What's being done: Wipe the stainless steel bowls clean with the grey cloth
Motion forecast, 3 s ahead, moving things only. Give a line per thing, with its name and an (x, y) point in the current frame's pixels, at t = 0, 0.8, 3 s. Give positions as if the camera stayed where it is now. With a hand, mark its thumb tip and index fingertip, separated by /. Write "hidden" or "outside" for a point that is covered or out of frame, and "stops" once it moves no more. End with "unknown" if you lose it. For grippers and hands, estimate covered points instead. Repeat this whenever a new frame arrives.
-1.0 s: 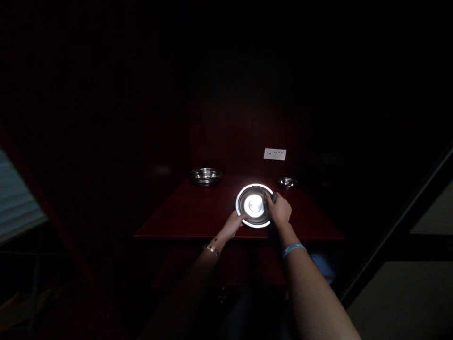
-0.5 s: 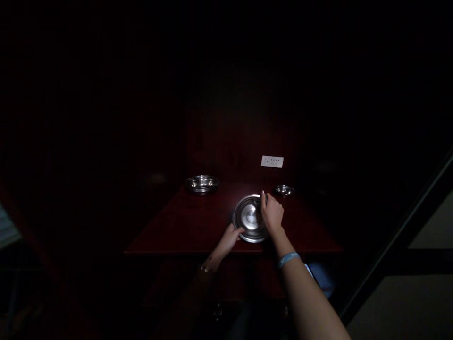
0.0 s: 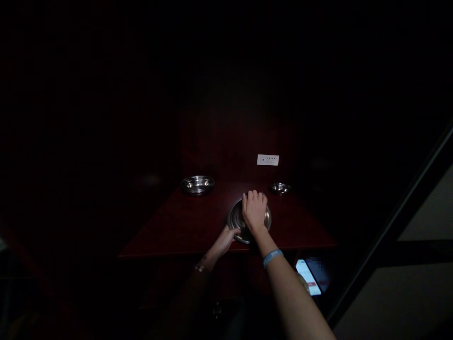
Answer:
stainless steel bowl: (248, 220) (250, 217) (237, 205)
grey cloth: (246, 200) (241, 193) (243, 215)
left hand: (241, 231)/(242, 222) (239, 227)/(240, 214) (238, 214)/(239, 213)
right hand: (245, 196)/(246, 197) (225, 206)/(226, 206) (248, 208)/(242, 205)

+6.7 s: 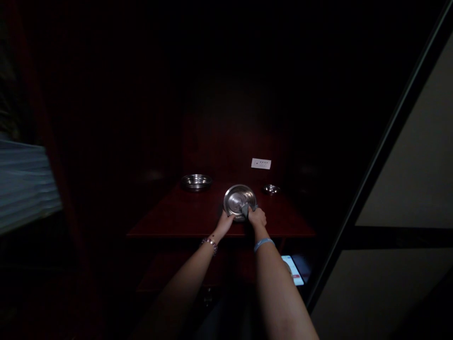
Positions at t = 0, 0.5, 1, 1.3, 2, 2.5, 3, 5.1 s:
grey cloth: hidden (252, 203) (252, 204) (251, 203) (260, 191) (239, 199) (235, 210) hidden

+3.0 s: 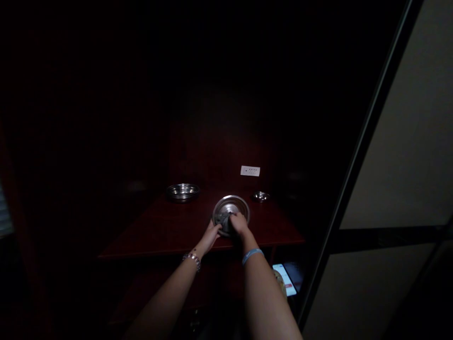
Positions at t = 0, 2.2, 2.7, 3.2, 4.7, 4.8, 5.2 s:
stainless steel bowl: (231, 215) (224, 211) (229, 211) (230, 211) hidden (225, 208) (228, 212)
grey cloth: (224, 221) hidden (244, 209) hidden (206, 209) (213, 203) (229, 210)

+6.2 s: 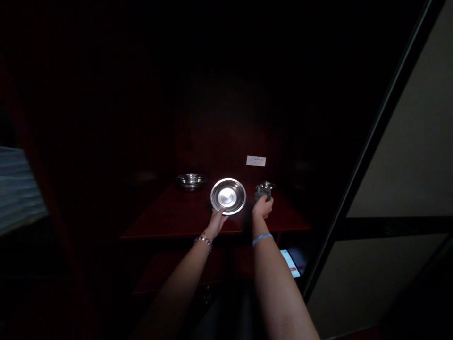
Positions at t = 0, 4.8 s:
grey cloth: (262, 193) (240, 209)
right hand: (267, 198)/(268, 197) (239, 203)/(242, 210)

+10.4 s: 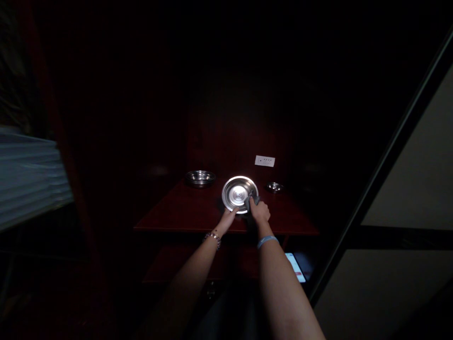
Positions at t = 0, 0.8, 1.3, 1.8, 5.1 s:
stainless steel bowl: (240, 195) (240, 195) (241, 196) (243, 196) (246, 202)
grey cloth: (251, 203) (251, 202) (255, 200) (257, 199) (262, 196)
right hand: (251, 198)/(256, 207) (251, 198)/(255, 206) (253, 198)/(258, 206) (256, 196)/(258, 204) (260, 199)/(264, 198)

